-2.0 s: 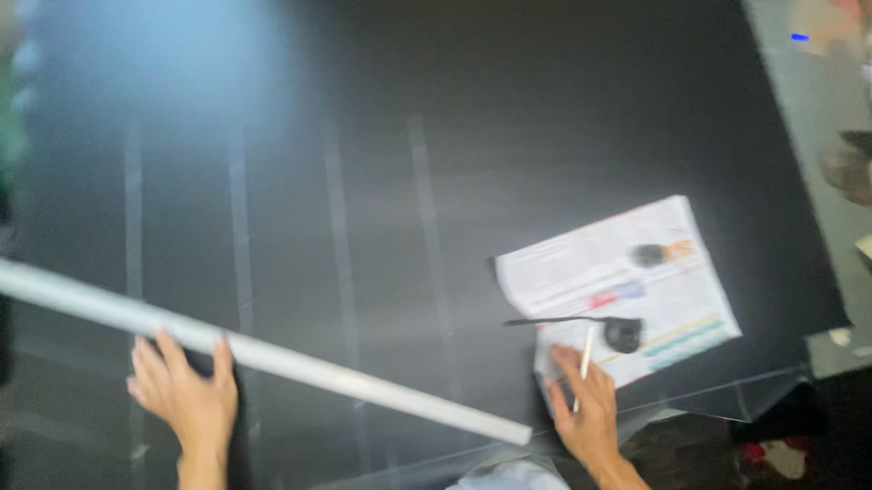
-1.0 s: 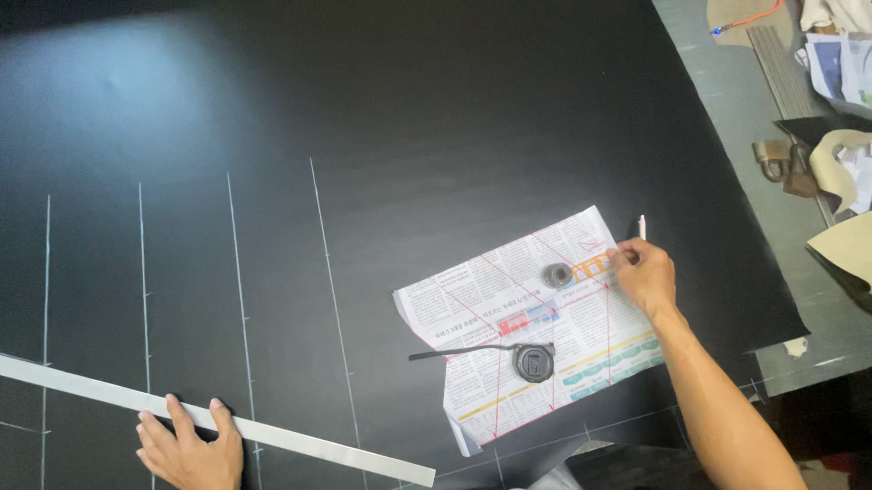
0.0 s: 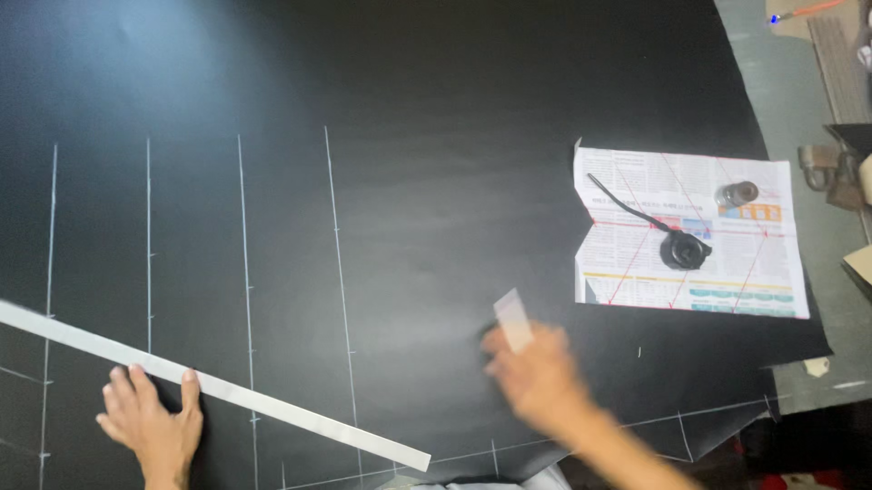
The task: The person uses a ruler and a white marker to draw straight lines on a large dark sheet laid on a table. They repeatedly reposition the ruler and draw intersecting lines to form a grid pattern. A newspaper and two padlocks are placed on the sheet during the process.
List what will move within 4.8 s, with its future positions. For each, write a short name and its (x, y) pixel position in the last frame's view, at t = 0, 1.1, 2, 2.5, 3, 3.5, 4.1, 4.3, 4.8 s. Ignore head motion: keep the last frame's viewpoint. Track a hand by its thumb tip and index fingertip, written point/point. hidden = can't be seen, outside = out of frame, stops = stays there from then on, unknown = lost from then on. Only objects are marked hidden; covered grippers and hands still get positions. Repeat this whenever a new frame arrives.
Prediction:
long white ruler: (191, 378) (174, 317) (190, 319) (193, 320) (219, 319) (212, 323) (220, 324) (210, 321) (212, 365)
white marker pen: (514, 324) (449, 393) (448, 398) (445, 397) (265, 317) (221, 306) (214, 302) (314, 338) (401, 418)
left hand: (193, 377)/(134, 367) (219, 316)/(144, 295) (237, 328)/(140, 289) (239, 329)/(140, 290) (244, 330)/(139, 298) (239, 331)/(131, 299) (242, 329)/(136, 298) (243, 320)/(139, 289) (243, 368)/(139, 342)
right hand: (503, 369)/(499, 358) (431, 423)/(424, 404) (429, 430)/(420, 412) (428, 429)/(419, 412) (270, 327)/(257, 299) (221, 312)/(206, 303) (220, 310)/(208, 305) (327, 368)/(309, 354) (395, 442)/(380, 421)

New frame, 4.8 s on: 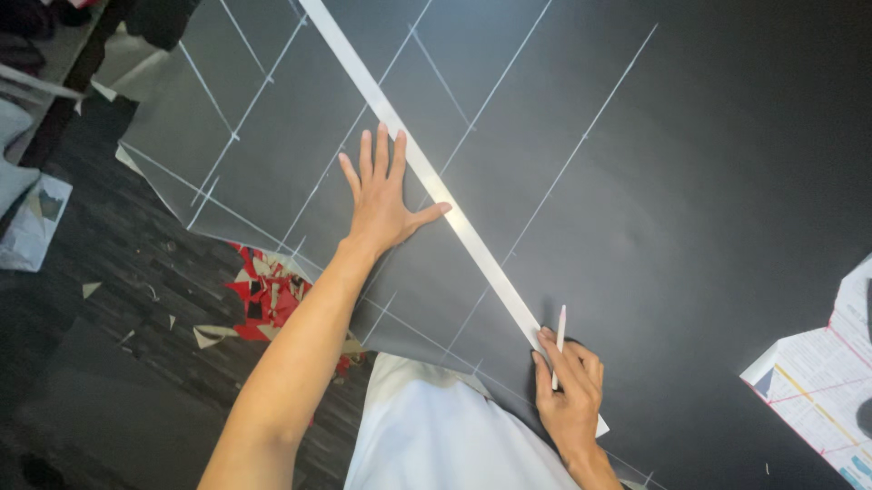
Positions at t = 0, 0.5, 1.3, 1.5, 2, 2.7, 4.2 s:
long white ruler: (439, 193) (440, 196) (412, 158) (413, 179) (436, 196) (439, 185) (443, 196)
white marker pen: (560, 344) (552, 347) (549, 346) (555, 341) (564, 346) (563, 348) (493, 234)
left hand: (448, 213)/(394, 135) (448, 212)/(398, 131) (438, 221)/(398, 145) (430, 224)/(382, 154) (424, 199)/(380, 139) (438, 202)/(388, 121) (442, 199)/(383, 111)
right hand: (537, 359)/(543, 334) (530, 360)/(535, 335) (533, 363)/(534, 345) (542, 359)/(544, 340) (551, 368)/(552, 347) (546, 366)/(550, 346) (506, 255)/(496, 224)

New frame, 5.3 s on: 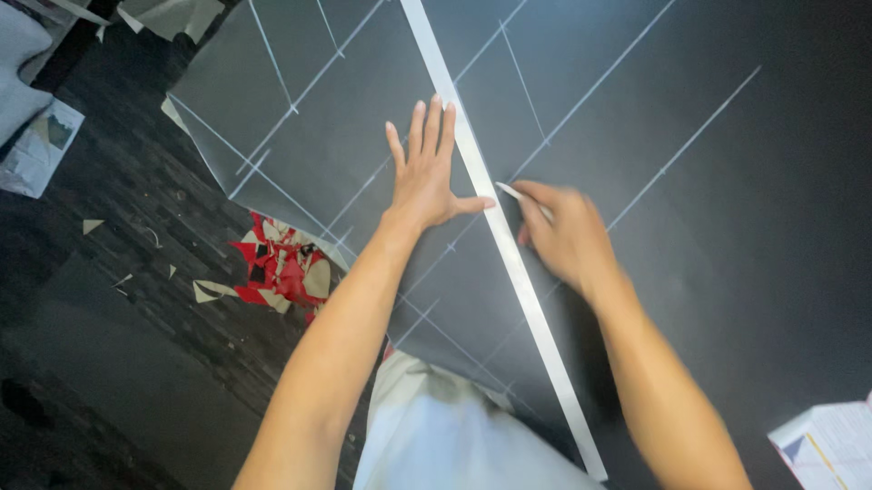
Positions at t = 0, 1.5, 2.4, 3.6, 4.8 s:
long white ruler: (488, 201) (462, 237) (464, 232) (463, 223) (457, 214)
white marker pen: (525, 201) (550, 389) (544, 385) (503, 255) (559, 403)
left hand: (490, 213)/(442, 105) (463, 250)/(416, 149) (466, 248)/(426, 148) (471, 249)/(428, 151) (471, 254)/(429, 160)
right hand: (528, 200)/(515, 181) (522, 409)/(534, 382) (517, 407)/(529, 377) (506, 268)/(499, 243) (529, 429)/(543, 398)

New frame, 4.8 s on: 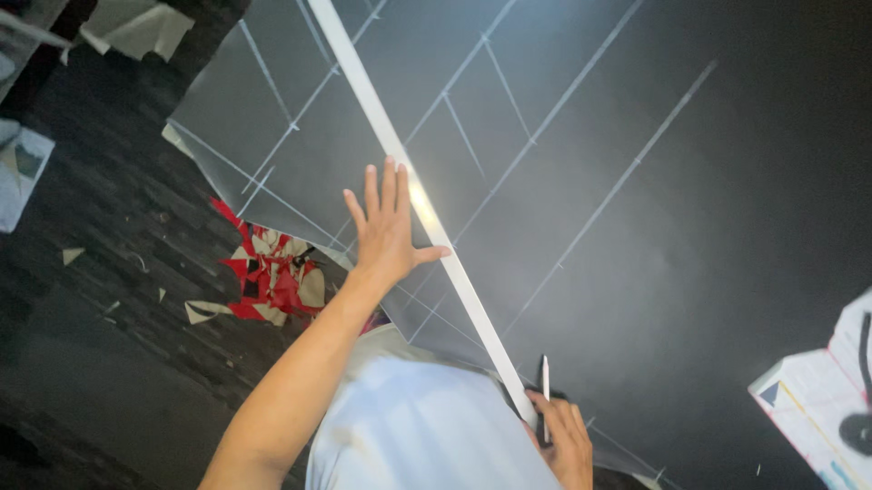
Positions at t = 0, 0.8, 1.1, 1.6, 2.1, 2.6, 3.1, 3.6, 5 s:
long white ruler: (429, 220) (464, 194) (465, 180) (470, 184) (473, 185) (471, 184) (458, 185) (448, 183) (449, 190)
white marker pen: (546, 395) (675, 256) (697, 182) (670, 194) (674, 196) (676, 198) (675, 200) (469, 154) (524, 166)
left hand: (447, 259)/(394, 170) (441, 240)/(403, 175) (429, 222)/(396, 180) (374, 179)/(289, 157) (382, 180)/(290, 160) (393, 181)/(290, 161) stops
right hand: (520, 423)/(531, 392) (669, 295)/(664, 268) (686, 217)/(681, 203) (651, 223)/(652, 208) (652, 222)/(655, 210) (655, 223)/(656, 212) (658, 226)/(658, 214) (482, 161)/(472, 144) (548, 190)/(522, 176)

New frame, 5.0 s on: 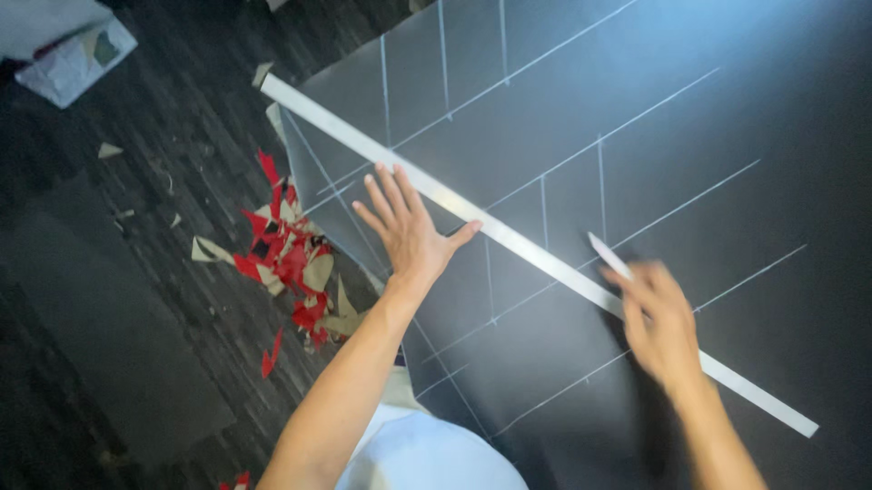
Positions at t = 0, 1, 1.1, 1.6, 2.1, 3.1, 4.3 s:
long white ruler: (526, 249) (581, 237) (582, 240) (580, 237) (579, 239) (575, 238) (563, 235)
white marker pen: (612, 259) (710, 283) (709, 284) (710, 284) (707, 287) (561, 199) (680, 275)
left hand: (480, 224)/(389, 166) (500, 199)/(404, 141) stops
right hand: (626, 289)/(606, 266) (691, 310)/(695, 299) (691, 310)/(695, 299) (691, 311)/(694, 300) (687, 312)/(692, 302) (578, 209)/(568, 196) (683, 305)/(663, 279)

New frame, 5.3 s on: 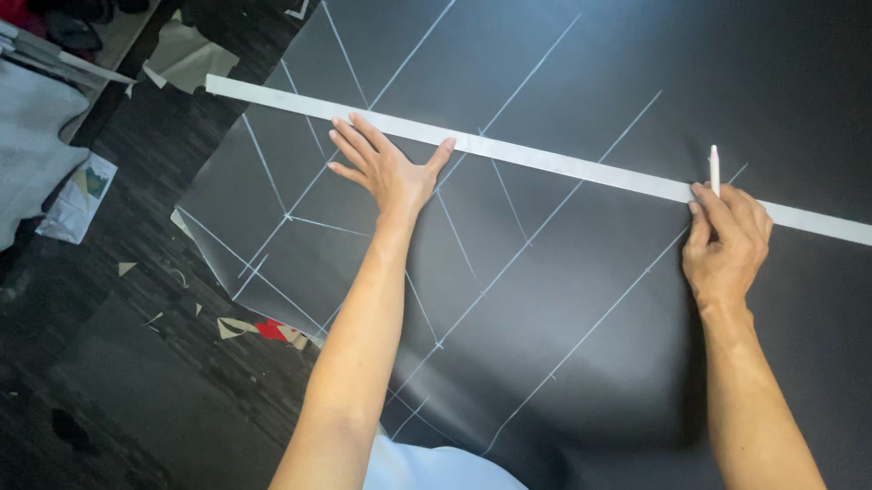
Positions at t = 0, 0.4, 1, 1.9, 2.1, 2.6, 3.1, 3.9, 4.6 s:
long white ruler: (545, 161) (546, 164) (542, 159) (494, 146) (482, 143) (511, 148) (533, 206) (566, 215) (565, 214)
white marker pen: (715, 173) (715, 177) (716, 171) (499, 126) (453, 114) (562, 88) (743, 237) (754, 245) (754, 243)
right hand: (697, 210)/(694, 196) (696, 214)/(695, 201) (700, 212)/(698, 197) (522, 129)/(502, 122) (478, 111)/(457, 106) (601, 118)/(578, 100) (718, 268)/(730, 250) (731, 269)/(743, 253) (731, 268)/(742, 252)

